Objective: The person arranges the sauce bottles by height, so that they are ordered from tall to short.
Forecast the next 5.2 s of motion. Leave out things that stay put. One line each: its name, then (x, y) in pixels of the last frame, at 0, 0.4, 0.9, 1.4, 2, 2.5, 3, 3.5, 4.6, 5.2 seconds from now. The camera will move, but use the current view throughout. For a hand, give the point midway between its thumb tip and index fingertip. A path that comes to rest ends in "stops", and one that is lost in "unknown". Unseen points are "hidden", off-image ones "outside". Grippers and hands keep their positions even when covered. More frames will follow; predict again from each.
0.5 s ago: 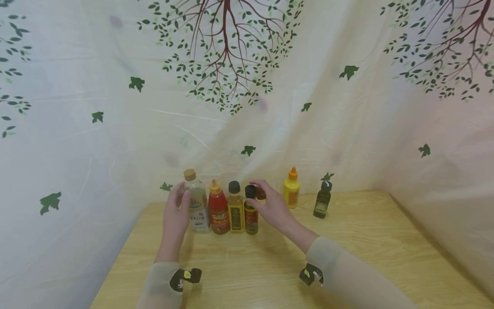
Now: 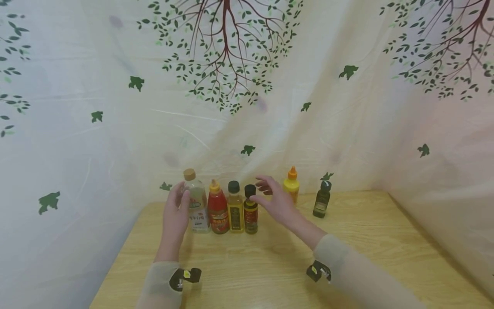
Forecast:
yellow squeeze bottle with orange cap: (292, 187) (292, 187) (292, 187) (292, 187) (292, 187) (292, 187) (290, 189) (290, 189) (286, 199) (278, 207)
right hand: (254, 187) (270, 176) (287, 167) (290, 168) (291, 172) (291, 172) (290, 171) (291, 172) (284, 181) (275, 189)

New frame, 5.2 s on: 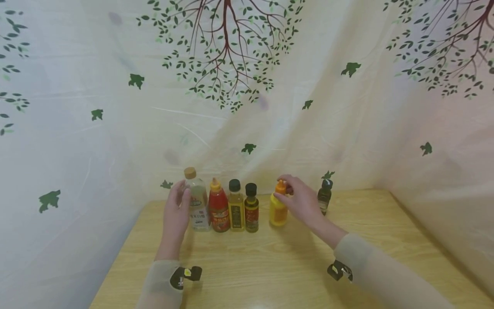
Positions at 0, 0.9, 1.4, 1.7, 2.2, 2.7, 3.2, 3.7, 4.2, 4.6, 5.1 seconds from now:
yellow squeeze bottle with orange cap: (279, 206) (269, 212) stops
right hand: (276, 188) (266, 193) (265, 194) (265, 195) (265, 196) (266, 195) (274, 192) (295, 185) (314, 177) (325, 174) (327, 179)

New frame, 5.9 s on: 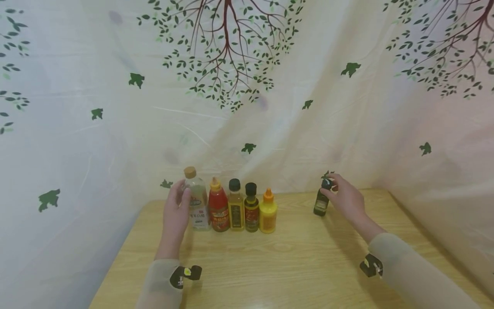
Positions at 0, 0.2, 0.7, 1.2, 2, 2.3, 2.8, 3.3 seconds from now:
small dark green bottle with black cap: (323, 197) (322, 197) (320, 196) (319, 197) (301, 203) (296, 205) (286, 211) (283, 212)
right hand: (325, 182) (325, 182) (324, 183) (321, 183) (302, 188) (296, 190) (287, 196) (284, 199)

